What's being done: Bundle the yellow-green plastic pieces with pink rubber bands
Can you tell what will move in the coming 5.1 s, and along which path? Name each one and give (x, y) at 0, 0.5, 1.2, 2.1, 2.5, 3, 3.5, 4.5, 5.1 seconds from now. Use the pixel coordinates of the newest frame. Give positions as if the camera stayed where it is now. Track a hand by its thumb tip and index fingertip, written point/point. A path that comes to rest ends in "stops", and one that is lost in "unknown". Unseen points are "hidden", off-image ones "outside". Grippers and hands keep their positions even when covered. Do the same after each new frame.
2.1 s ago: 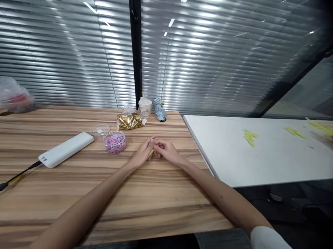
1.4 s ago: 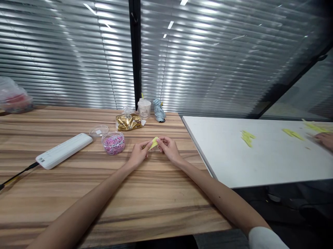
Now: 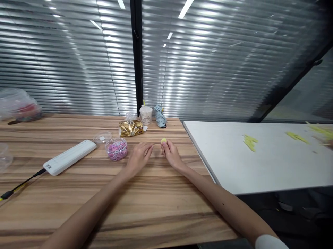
bundle of yellow-green plastic pieces: (164, 141) (160, 144) (157, 146) (161, 146) (158, 148) (158, 149) (164, 143) (160, 146) (155, 152)
left hand: (153, 148)/(156, 146) (115, 139)/(119, 141) (120, 145)/(122, 145) (144, 143)/(145, 143) (153, 152)/(155, 154) (153, 152)/(153, 153) (150, 150)/(153, 154) (151, 151)/(149, 142) (155, 156)/(157, 154)
right hand: (163, 142)/(161, 147) (161, 145)/(159, 149) (159, 147)/(158, 152) (156, 148)/(159, 151) (156, 153)/(156, 153) (154, 152)/(155, 154) (161, 146)/(162, 149) (158, 150)/(156, 152) (156, 159)/(153, 159)

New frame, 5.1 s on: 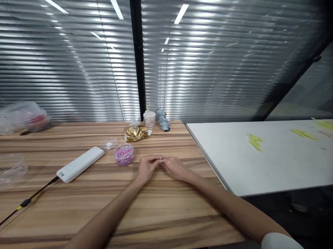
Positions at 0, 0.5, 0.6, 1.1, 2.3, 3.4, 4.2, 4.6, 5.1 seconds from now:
bundle of yellow-green plastic pieces: (162, 155) (158, 160) (160, 155) (161, 157) (160, 158) (7, 174) stops
clear tub of pink rubber bands: (124, 154) (124, 154) (124, 154) (124, 154) (124, 154) (124, 154) (124, 154) (135, 153) (136, 153)
left hand: (162, 160)/(164, 158) (162, 165)/(161, 168) (163, 162)/(162, 168) (154, 153)/(156, 159) (160, 159)/(160, 156) unknown
right hand: (162, 163)/(159, 162) (163, 163)/(163, 163) (164, 158)/(163, 161) (166, 158)/(163, 158) (161, 160)/(159, 165) (163, 159)/(158, 153) (163, 154)/(159, 148) (178, 140)/(173, 136) (253, 145)/(269, 140)

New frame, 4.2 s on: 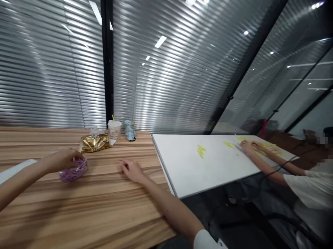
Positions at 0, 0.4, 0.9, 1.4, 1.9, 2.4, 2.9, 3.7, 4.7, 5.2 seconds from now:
bunch of yellow-green plastic pieces: (201, 150) (201, 150) (201, 150) (199, 149) (199, 152) (127, 156) (102, 176) stops
clear tub of pink rubber bands: (73, 169) (88, 167) (91, 167) (91, 168) (91, 169) (87, 172) (88, 173) (91, 170) stops
left hand: (78, 163)/(83, 161) (95, 160)/(98, 159) (97, 160)/(98, 159) (97, 161)/(98, 161) (97, 162)/(99, 161) (95, 164)/(99, 161) (94, 160)/(98, 156) (90, 161)/(96, 153) (90, 162)/(96, 154) (93, 160)/(98, 156)
right hand: (123, 167)/(119, 160) (140, 152)/(136, 148) (200, 155)/(210, 151) (198, 150)/(201, 147) (200, 153)/(200, 154) (133, 157)/(132, 157) (107, 183)/(104, 170) (109, 182)/(105, 183) stops

